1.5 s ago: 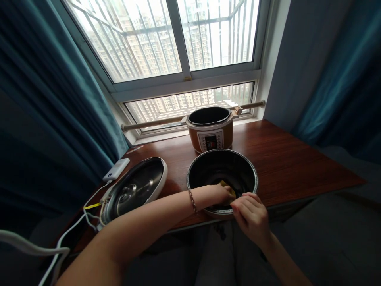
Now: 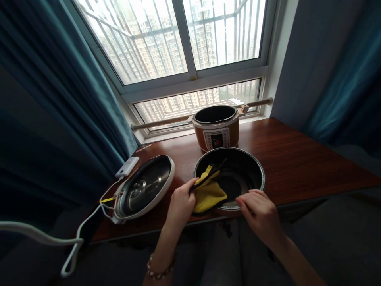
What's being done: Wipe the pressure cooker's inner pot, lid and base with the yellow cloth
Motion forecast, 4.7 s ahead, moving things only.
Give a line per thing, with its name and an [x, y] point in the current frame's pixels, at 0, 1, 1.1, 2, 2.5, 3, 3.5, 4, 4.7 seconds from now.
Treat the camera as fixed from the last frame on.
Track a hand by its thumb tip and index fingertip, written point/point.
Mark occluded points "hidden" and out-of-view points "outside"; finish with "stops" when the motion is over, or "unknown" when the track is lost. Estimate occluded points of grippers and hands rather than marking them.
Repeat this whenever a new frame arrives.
gold inner pot with black interior: [229, 180] [225, 179] [225, 179] [217, 175] [238, 172] [239, 168] [236, 166] [232, 165] [230, 164]
yellow cloth with black trim: [208, 191] [251, 182] [279, 179] [247, 200] [263, 188] [264, 181] [249, 167] [233, 152] [232, 149]
left hand: [193, 191]/[201, 178] [232, 168]/[238, 158] [244, 177]/[246, 170] [232, 178]/[229, 188] [221, 183]/[222, 185] [221, 183]/[224, 189] [219, 180]/[223, 185] [224, 177]/[229, 183] [224, 188]/[229, 185]
right hand: [241, 201]/[237, 203] [260, 170]/[252, 165] [301, 174]/[288, 167] [252, 188]/[242, 185] [260, 183]/[257, 178] [259, 177]/[256, 175] unknown

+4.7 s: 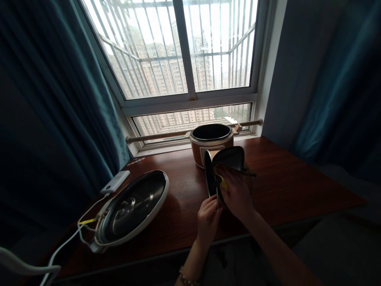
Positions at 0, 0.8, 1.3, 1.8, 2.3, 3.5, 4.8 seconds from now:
yellow cloth with black trim: [229, 168] [229, 172] [230, 163] [246, 170] [237, 168] [243, 175] [238, 170]
left hand: [220, 208]/[226, 204] [218, 215]/[223, 207] [217, 219]/[222, 212] [218, 218]/[221, 207] [216, 224]/[222, 218] [212, 220]/[218, 210] [222, 227]/[228, 222]
right hand: [223, 183]/[219, 169] [227, 189]/[223, 173] [227, 185]/[224, 169] [240, 176]/[242, 163] [229, 181]/[227, 167] [238, 181]/[241, 165] [236, 170]/[233, 159]

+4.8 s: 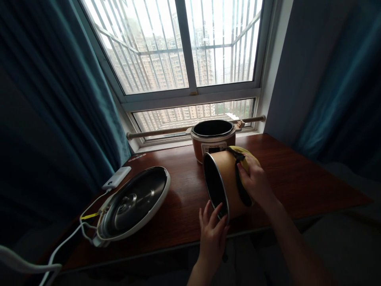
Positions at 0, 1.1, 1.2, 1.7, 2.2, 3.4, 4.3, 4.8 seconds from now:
gold inner pot with black interior: [227, 184] [233, 194] [235, 190] [242, 184] [238, 182] [233, 179] [232, 177] [229, 175]
yellow cloth with black trim: [241, 168] [236, 163] [242, 160] [239, 153] [226, 154] [232, 178] [227, 181] [219, 178]
left hand: [224, 225]/[230, 219] [222, 172]/[229, 162] [232, 169]/[237, 158] [234, 157]/[235, 154] [223, 151]/[219, 154] [245, 165]/[238, 150] [242, 193]/[240, 171] [226, 181]/[222, 164]
right hand: [239, 167]/[236, 155] [247, 165]/[242, 165] [248, 163]/[243, 162] [264, 175]/[259, 180] [259, 174]/[255, 184] [251, 172]/[242, 173] [257, 189]/[245, 186] [252, 187]/[242, 184]

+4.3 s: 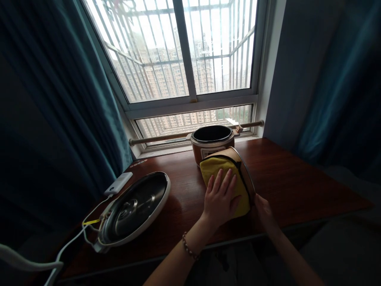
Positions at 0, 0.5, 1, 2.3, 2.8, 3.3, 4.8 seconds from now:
yellow cloth with black trim: [225, 185] [217, 181] [227, 198] [214, 194] [219, 202] [233, 202] [223, 208]
left hand: [239, 196]/[236, 175] [224, 185]/[220, 168] [240, 210]/[242, 195] [221, 204]/[218, 188] [215, 202]/[206, 187] [241, 215]/[246, 201] [217, 204]/[210, 191]
right hand: [254, 193]/[243, 190] [249, 190]/[239, 187] [247, 182]/[234, 184] [247, 195]/[241, 198] [253, 206]/[249, 199] [254, 204]/[249, 200] [261, 198]/[256, 191]

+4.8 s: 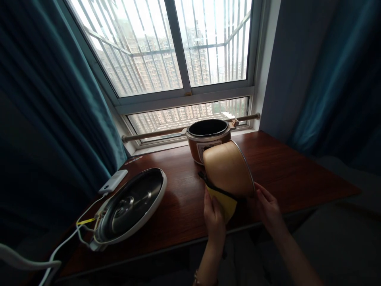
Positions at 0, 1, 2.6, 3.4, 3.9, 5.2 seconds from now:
gold inner pot with black interior: [229, 171] [227, 171] [227, 177] [234, 191] [230, 194] [229, 202]
yellow cloth with black trim: [220, 201] [215, 197] hidden [224, 208] [226, 205] [212, 194]
right hand: [257, 190]/[253, 184] [251, 186]/[250, 177] [246, 181]/[241, 181] [267, 202]/[254, 199] [262, 212]/[251, 210] [254, 229]/[250, 228]

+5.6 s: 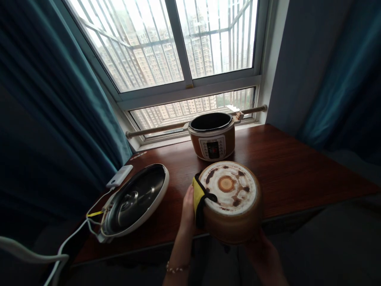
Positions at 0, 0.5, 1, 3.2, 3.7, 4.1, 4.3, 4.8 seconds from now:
yellow cloth with black trim: [200, 200] [225, 207] [230, 211] hidden [232, 198] [230, 208] [230, 209] [234, 221]
left hand: [195, 185]/[198, 180] [234, 219]/[242, 201] [204, 207]/[192, 191] [203, 204]/[192, 194] [203, 204]/[192, 193] [202, 205]/[192, 193] [199, 212]/[193, 198] [214, 250]/[214, 243]

